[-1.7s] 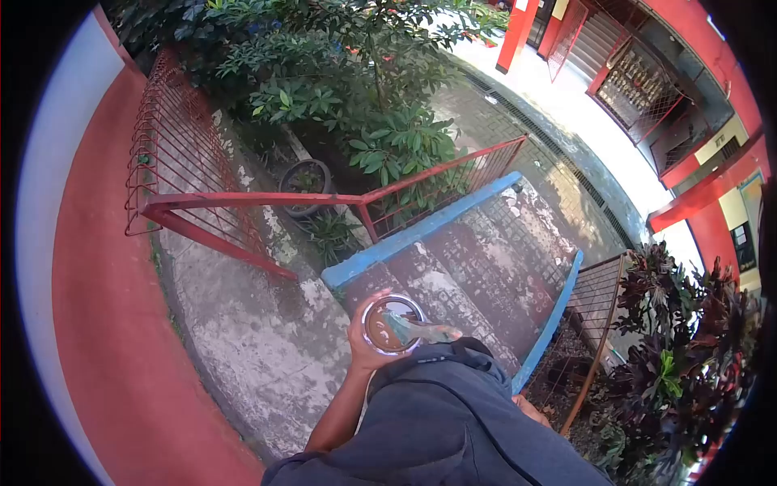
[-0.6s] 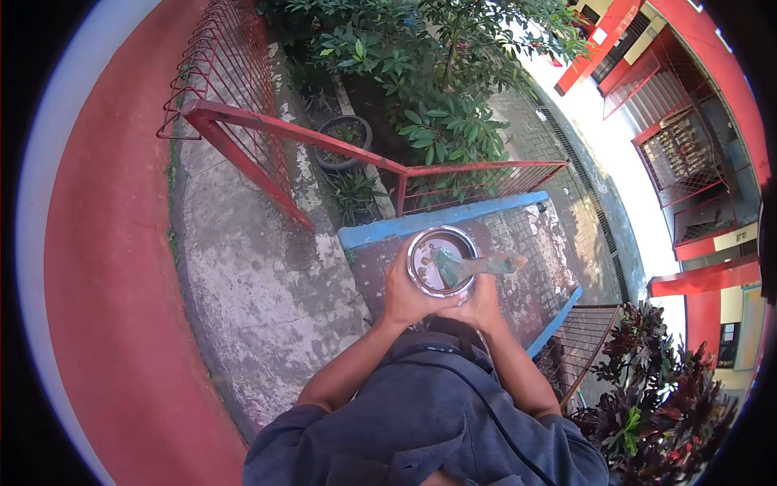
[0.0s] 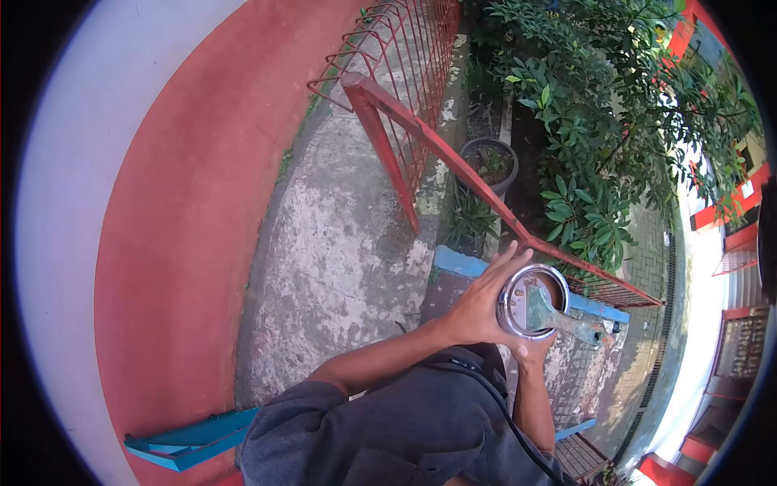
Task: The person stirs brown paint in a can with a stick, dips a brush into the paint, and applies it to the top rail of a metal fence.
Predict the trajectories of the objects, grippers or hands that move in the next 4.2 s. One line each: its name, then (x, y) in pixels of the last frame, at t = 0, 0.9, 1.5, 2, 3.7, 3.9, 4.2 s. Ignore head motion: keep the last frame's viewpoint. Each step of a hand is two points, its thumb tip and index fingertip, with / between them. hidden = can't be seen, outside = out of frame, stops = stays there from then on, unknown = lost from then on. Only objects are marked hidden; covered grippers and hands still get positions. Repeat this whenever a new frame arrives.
metal can of brown paint: (533, 301) (550, 215) (558, 220) (550, 232) (547, 245) (545, 245) (544, 239)
wide paintbrush with greenish handle: (556, 320) (575, 225) (579, 234) (572, 245) (570, 255) (570, 254) (569, 248)
left hand: (523, 350)/(529, 252) (426, 364)/(428, 352) (438, 362)/(441, 351) (430, 364)/(432, 353) (401, 352)/(412, 358) (402, 351)/(416, 356) (407, 357)/(416, 363)
right hand: (499, 323)/(536, 288) (535, 225)/(535, 211) (549, 230)/(544, 219) (523, 252)/(543, 226) (528, 261)/(536, 244) (518, 270)/(535, 238) (518, 264)/(536, 231)

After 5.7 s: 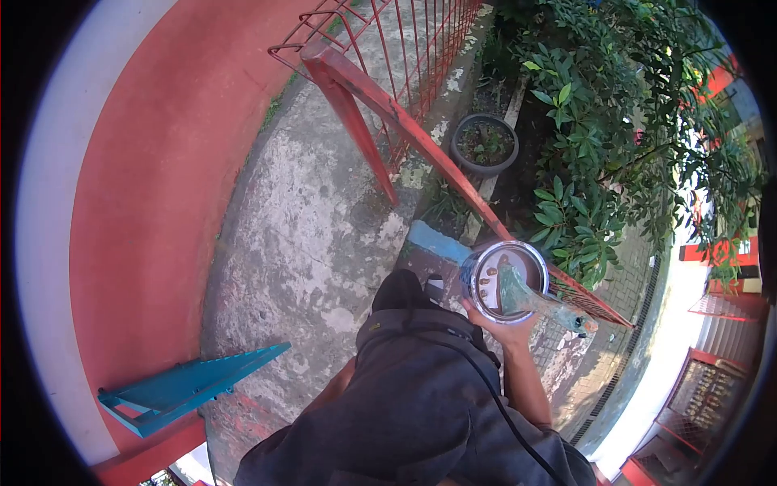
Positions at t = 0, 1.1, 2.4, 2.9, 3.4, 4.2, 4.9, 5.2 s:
metal can of brown paint: (506, 282) (433, 266) (373, 243) (369, 246) (362, 247) stops
wide paintbrush with greenish handle: (529, 300) (457, 284) (335, 241) (322, 241) (316, 241) (321, 251) (325, 246) (333, 240)
left hand: (362, 365)/(359, 360) (432, 297)/(410, 216) (382, 285)/(348, 201) (375, 288)/(346, 206) (367, 286)/(341, 206) unknown
right hand: (490, 297)/(498, 268) (390, 310)/(448, 226) (344, 247)/(370, 221) (323, 261)/(376, 222) (313, 261)/(365, 219) (321, 283)/(369, 236) (330, 258)/(371, 218) (346, 230)/(379, 205)

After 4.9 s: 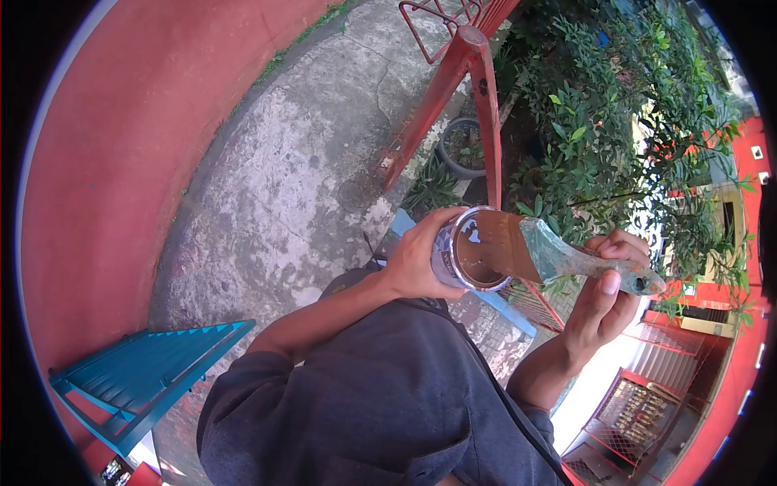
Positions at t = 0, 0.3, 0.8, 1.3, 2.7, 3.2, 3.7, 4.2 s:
metal can of brown paint: (476, 249) (473, 248) (473, 249) (470, 246) (467, 258) (466, 259) (468, 233) (465, 230)
wide paintbrush with greenish handle: (555, 255) (536, 247) (524, 244) (521, 242) (495, 277) (495, 273) (495, 232) (510, 228)
wooden stirring stick: hidden hidden hidden hidden (504, 268) (515, 263) (506, 199) (506, 198)
left hand: (463, 285)/(466, 210) (461, 286)/(461, 205) (459, 284)/(462, 208) (456, 287)/(458, 207) (463, 289)/(458, 215) (461, 291)/(460, 216) (465, 268)/(460, 193) (464, 265)/(456, 191)
right hand: (616, 273)/(611, 247) (594, 250)/(588, 232) (573, 228)/(567, 222) (571, 237)/(566, 226) (510, 309)/(521, 281) (514, 279)/(530, 242) (517, 232)/(525, 203) (546, 235)/(552, 217)

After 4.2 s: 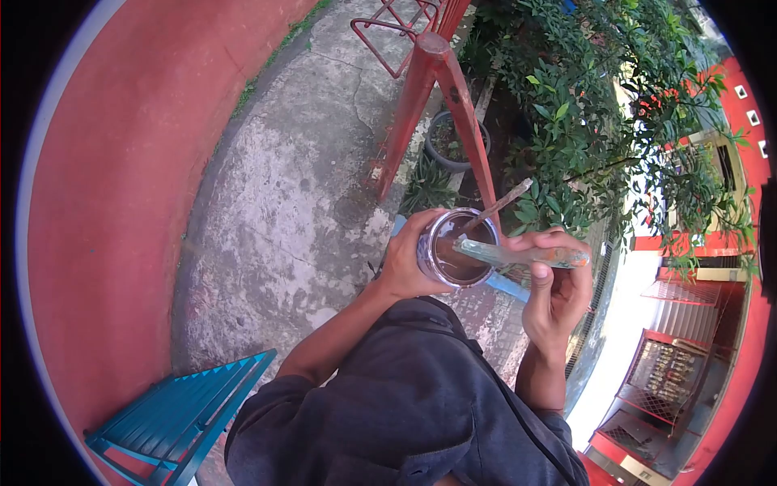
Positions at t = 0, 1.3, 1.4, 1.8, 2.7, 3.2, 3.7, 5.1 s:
metal can of brown paint: (459, 248) (463, 248) (465, 248) (469, 250) (475, 252) (478, 253) (473, 252) (464, 247)
wide paintbrush with greenish handle: (498, 255) (532, 242) (535, 241) (547, 243) (577, 256) (574, 258) (570, 256) (529, 242)
wooden stirring stick: (495, 208) (509, 203) (514, 201) (522, 198) (529, 200) (533, 201) (525, 198) (508, 195)
right hand: (535, 258)/(540, 236) (600, 255)/(605, 222) (606, 259)/(611, 224) (627, 276)/(632, 233) (653, 302)/(661, 260) (650, 301)/(660, 259) (645, 296)/(656, 256) (604, 263)/(608, 231)

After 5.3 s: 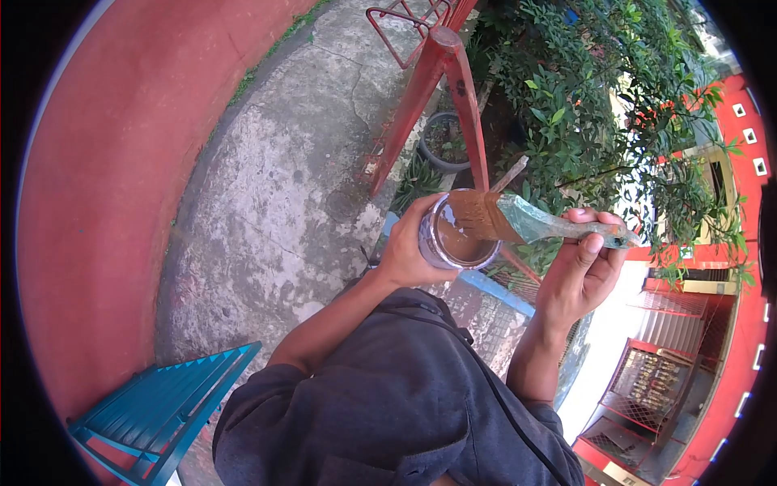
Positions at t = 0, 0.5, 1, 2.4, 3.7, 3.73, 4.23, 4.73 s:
metal can of brown paint: (460, 231) (458, 231) (459, 234) (460, 236) (465, 243) (465, 243) (469, 244) (472, 244)
wide paintbrush with greenish handle: (529, 221) (518, 231) (516, 233) (516, 230) (538, 239) (538, 239) (542, 239) (547, 239)
wooden stirring stick: (505, 181) (501, 185) (503, 190) (504, 192) (511, 197) (511, 197) (514, 199) (517, 200)
left hand: (457, 269)/(441, 194) (457, 267)/(442, 196) (457, 270)/(444, 199) (454, 270)/(447, 202) (459, 276)/(452, 209) (459, 277)/(452, 209) (461, 277)/(456, 210) (464, 276)/(460, 210)
right hand: (600, 239)/(600, 212) (584, 236)/(584, 213) (583, 232)/(582, 211) (578, 228)/(579, 208) (609, 246)/(613, 222) stops

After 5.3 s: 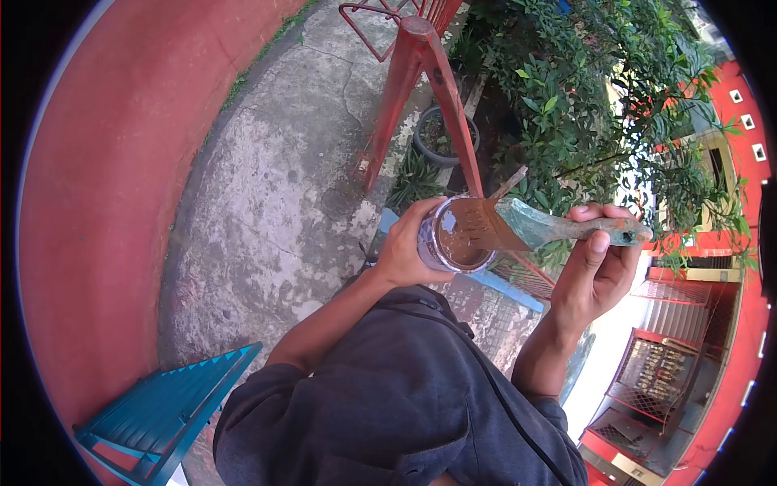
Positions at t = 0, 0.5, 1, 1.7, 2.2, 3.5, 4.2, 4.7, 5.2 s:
metal can of brown paint: (459, 234) (458, 233) (456, 232) (452, 229) (449, 229) (442, 226) (440, 229) (441, 232) hidden
wooden stirring stick: (505, 187) (504, 186) (503, 186) (497, 183) (495, 182) (487, 176) (490, 176) (492, 177) hidden
right hand: (605, 229)/(608, 206) (604, 232)/(608, 206) (599, 230)/(603, 207) (594, 228)/(598, 205) (593, 225)/(599, 201) (589, 229)/(595, 204) (599, 238)/(608, 203) (604, 248)/(615, 209) (611, 262)/(622, 214)

